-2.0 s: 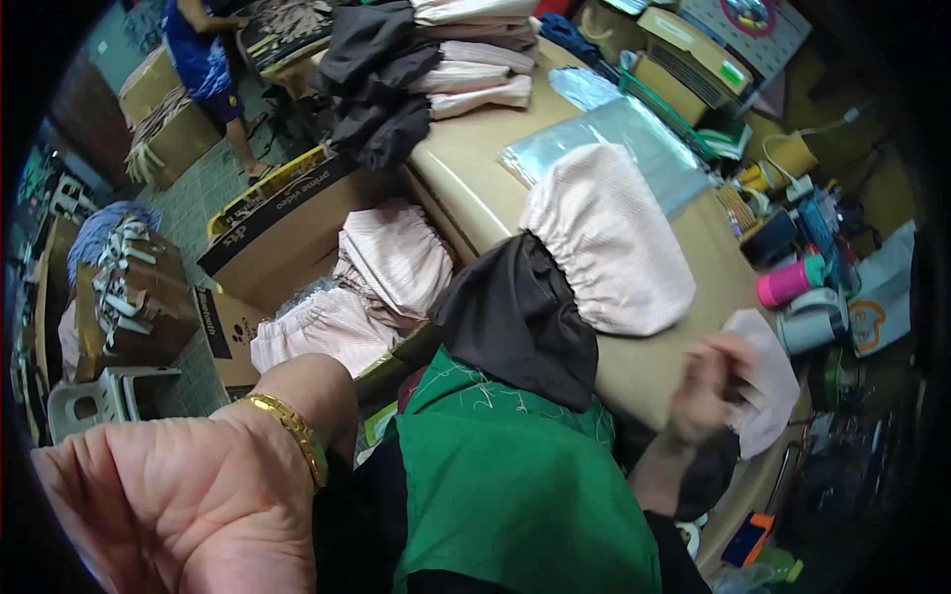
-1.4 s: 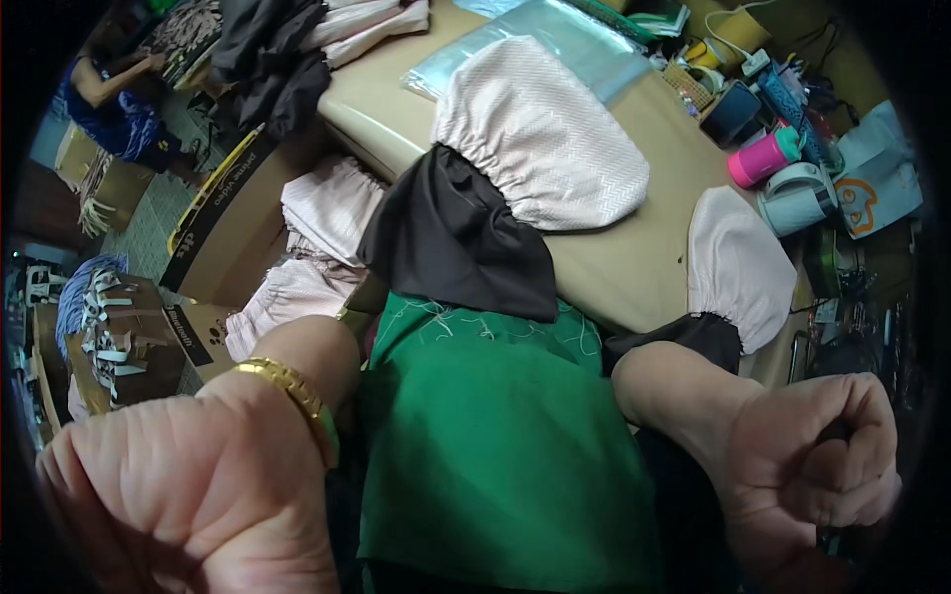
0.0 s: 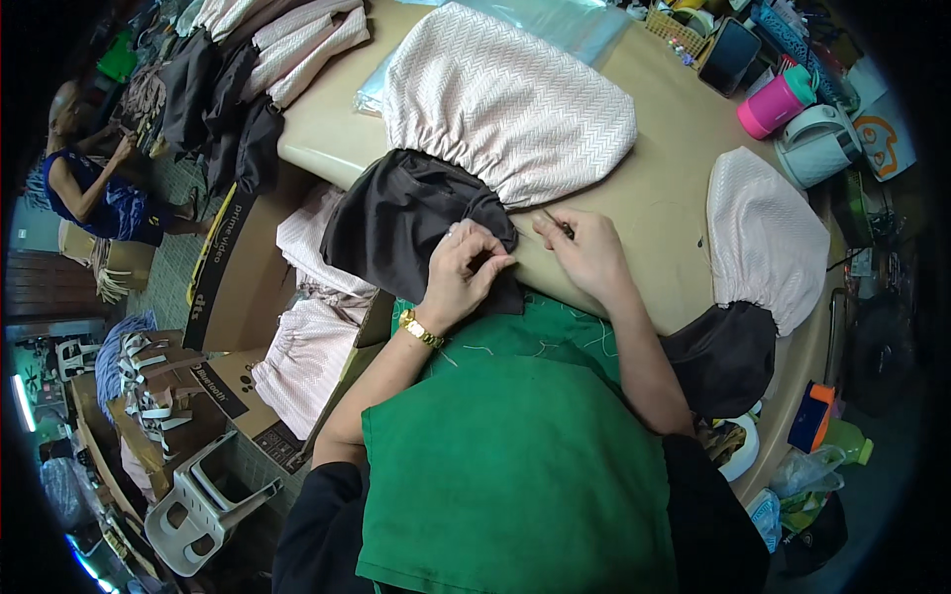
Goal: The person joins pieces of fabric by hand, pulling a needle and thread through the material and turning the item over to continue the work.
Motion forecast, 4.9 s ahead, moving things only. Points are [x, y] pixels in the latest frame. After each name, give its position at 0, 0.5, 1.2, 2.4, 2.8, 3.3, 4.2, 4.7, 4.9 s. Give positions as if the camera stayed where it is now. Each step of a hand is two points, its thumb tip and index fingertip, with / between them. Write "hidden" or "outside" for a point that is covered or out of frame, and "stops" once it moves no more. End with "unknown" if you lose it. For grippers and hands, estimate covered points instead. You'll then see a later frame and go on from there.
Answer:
black thread snips: [559, 226] [540, 219] [506, 246] [494, 224] [574, 147] [541, 221] [526, 230] [568, 251] [525, 236]
left hand: [510, 260]/[498, 251] [472, 271]/[471, 257] [503, 254]/[499, 222] [464, 233]/[467, 242] [471, 248]/[462, 242] [442, 247]/[435, 250] [465, 266]/[457, 261] [476, 247]/[471, 233] [486, 251]/[475, 227]
right hand: [536, 218]/[547, 229] [508, 218]/[514, 239] [503, 244]/[502, 239] [502, 236]/[513, 212] [542, 146]/[564, 146] [515, 226]/[529, 240] [498, 236]/[513, 248] [534, 252]/[546, 260] [494, 238]/[505, 239]

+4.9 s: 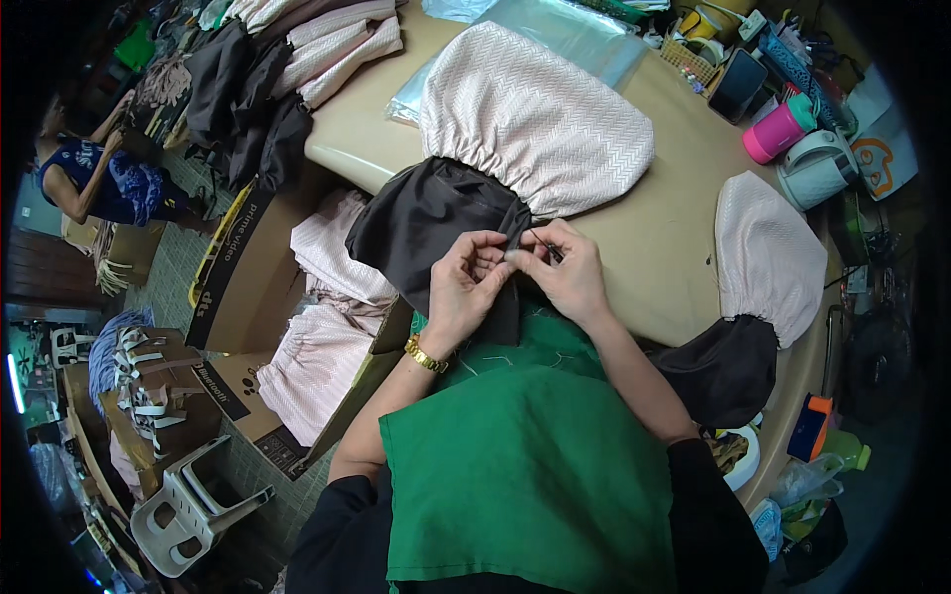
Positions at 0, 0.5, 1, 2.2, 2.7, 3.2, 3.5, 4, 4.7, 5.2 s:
black thread snips: [548, 249] [591, 282] [527, 274] [532, 237] [542, 240] [506, 268] [522, 253] [541, 241] [512, 246] [645, 127]
left hand: [511, 263]/[501, 239] [500, 261]/[500, 242] [501, 260]/[503, 244] [507, 252]/[498, 231] [472, 233]/[481, 244] [490, 261]/[481, 224] [506, 256]/[502, 237] [473, 235]/[481, 247] [488, 241]/[489, 250] [386, 241]/[377, 245]
right hand: [519, 250]/[529, 251] [543, 289]/[554, 288] [524, 262]/[521, 258] [517, 241]/[523, 231] [518, 239]/[521, 232] [515, 255]/[510, 245] [514, 249]/[518, 242] [539, 253]/[545, 221] [525, 252]/[534, 253] [616, 130]/[640, 120]

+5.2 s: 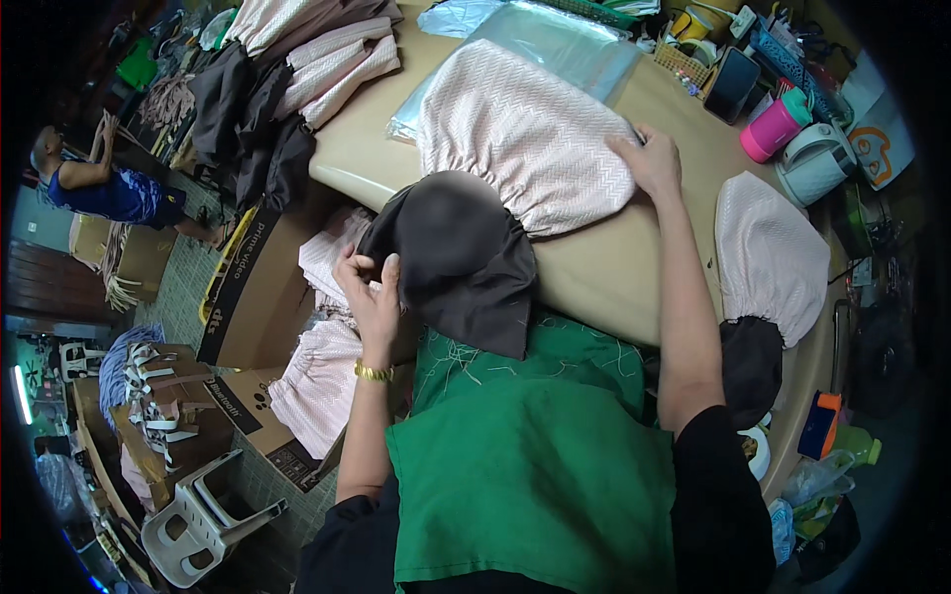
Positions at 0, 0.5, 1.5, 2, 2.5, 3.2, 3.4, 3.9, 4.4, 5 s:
pink fabric bag with dark lining: [493, 193] [512, 112] [507, 126] [505, 125] [503, 119] stops
black thread snips: [637, 134] [675, 94] [620, 260] [598, 263] [545, 241] [529, 264] [526, 267] [557, 242] [546, 241] [554, 246]
left hand: [390, 259]/[381, 263] [455, 203]/[447, 182] [564, 355]/[577, 338] [544, 268]/[546, 253] [514, 254]/[511, 238] [482, 253]/[488, 262] [492, 256]/[495, 266] [459, 252]/[483, 276] [505, 244]/[509, 240] [476, 252]/[483, 258]
right hand: [609, 138]/[633, 126] [650, 87]/[654, 91] [597, 265]/[595, 264] [574, 259]/[567, 243] [531, 240]/[533, 239] [536, 271]/[544, 250] [535, 272]/[547, 266] [523, 246]/[534, 243] [519, 241]/[528, 245] [520, 253]/[534, 227]

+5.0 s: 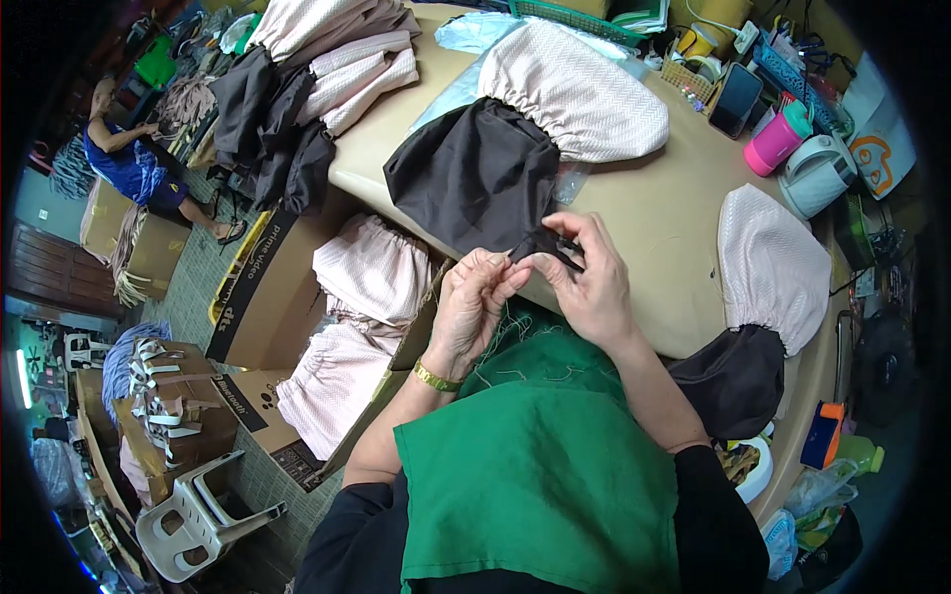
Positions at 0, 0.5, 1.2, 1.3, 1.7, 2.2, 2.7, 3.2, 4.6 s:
pink fabric bag with dark lining: [517, 131] [517, 130] [525, 131] [525, 131] [574, 194] [565, 197] [565, 197] [583, 211] [627, 125]
black thread snips: [566, 249] [527, 261] [664, 232] [689, 222] [694, 182] [698, 189] stops
left hand: [491, 255]/[498, 262] [498, 253]/[510, 263] [517, 310]/[499, 293] [510, 277]/[499, 259] [563, 295]/[551, 261] [418, 245]/[422, 246] [336, 196]/[356, 223] [539, 315]/[535, 318] [666, 227]/[711, 202]
right hand: [534, 257]/[547, 233] [543, 273]/[539, 255] [653, 223]/[656, 212] [672, 216]/[668, 214] [683, 189]/[705, 171] [630, 265]/[656, 220] [633, 271]/[662, 225] [648, 301]/[666, 256] [587, 148]/[596, 96]

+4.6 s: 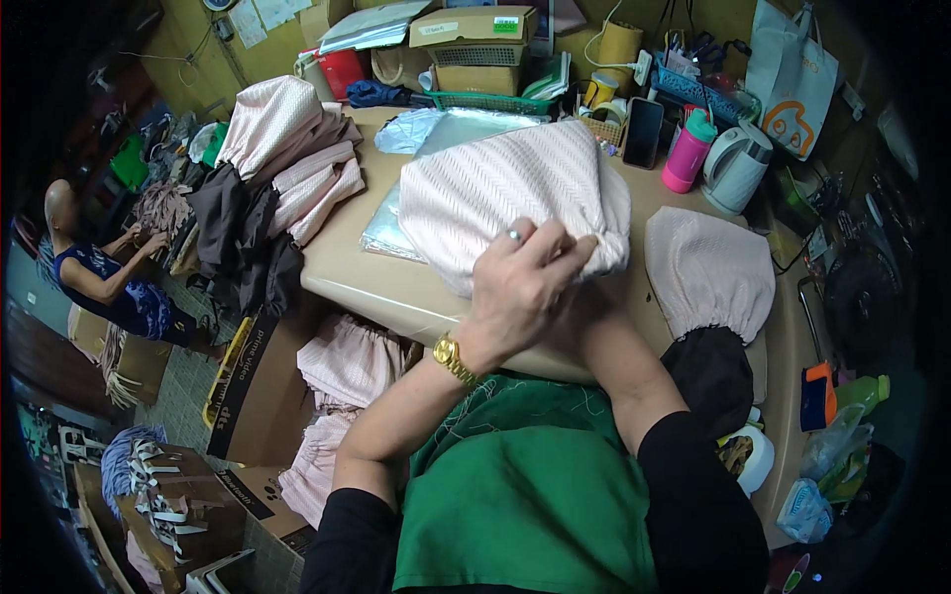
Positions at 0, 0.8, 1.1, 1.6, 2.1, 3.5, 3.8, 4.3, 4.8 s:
pink fabric bag with dark lining: [517, 200] [489, 202] [452, 251] [414, 269] [432, 247] [449, 204] [457, 203] [442, 193] [471, 158]
left hand: [563, 272]/[592, 241] [550, 269]/[565, 238] [503, 266]/[499, 252] [366, 208]/[363, 215] [475, 302]/[463, 247] [478, 273]/[475, 256] [484, 272]/[476, 257] [521, 289]/[503, 212] [470, 254]/[467, 209]
right hand: [497, 226]/[495, 181] [490, 239]/[477, 207] [457, 249]/[445, 231] [443, 277]/[432, 272] [466, 221]/[439, 219] [451, 209]/[461, 179] [473, 215]/[485, 183] [462, 207]/[474, 171] [478, 186]/[488, 151]

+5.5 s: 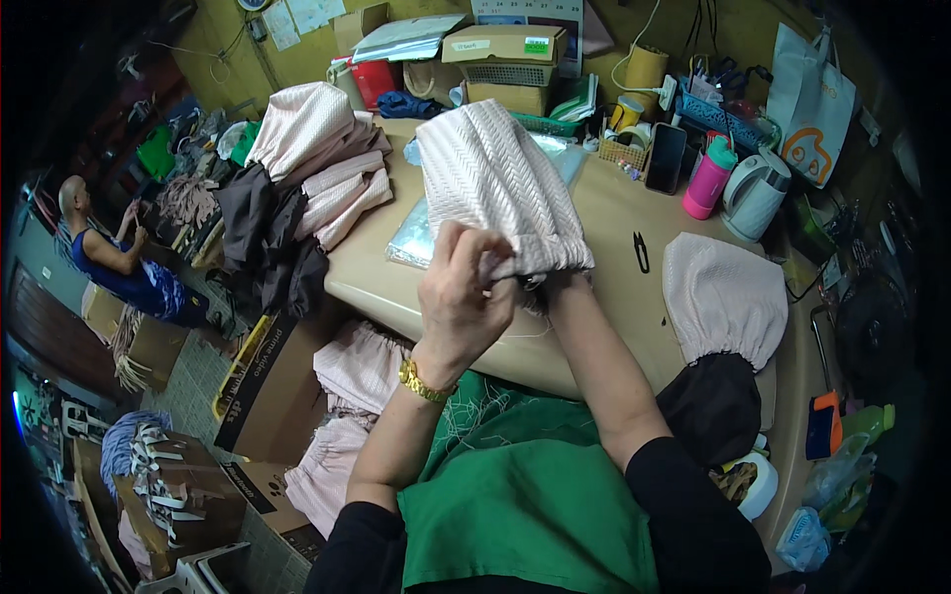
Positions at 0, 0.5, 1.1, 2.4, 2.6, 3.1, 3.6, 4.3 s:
pink fabric bag with dark lining: [499, 190] [458, 236] [481, 249] [479, 249] [486, 263] [473, 263] [487, 254] [491, 307]
left hand: [499, 272]/[504, 249] [410, 214]/[399, 194] [477, 263]/[464, 242] [478, 253]/[466, 263] [479, 251]/[475, 254] [445, 215]/[435, 204] [487, 258]/[480, 238] [486, 307]/[502, 294]
right hand: [499, 218]/[506, 180] [486, 251]/[484, 243] [521, 196]/[514, 198] [507, 223]/[503, 213] [507, 229]/[512, 217] [499, 247]/[489, 244] [512, 212]/[499, 206] [523, 271]/[518, 261]

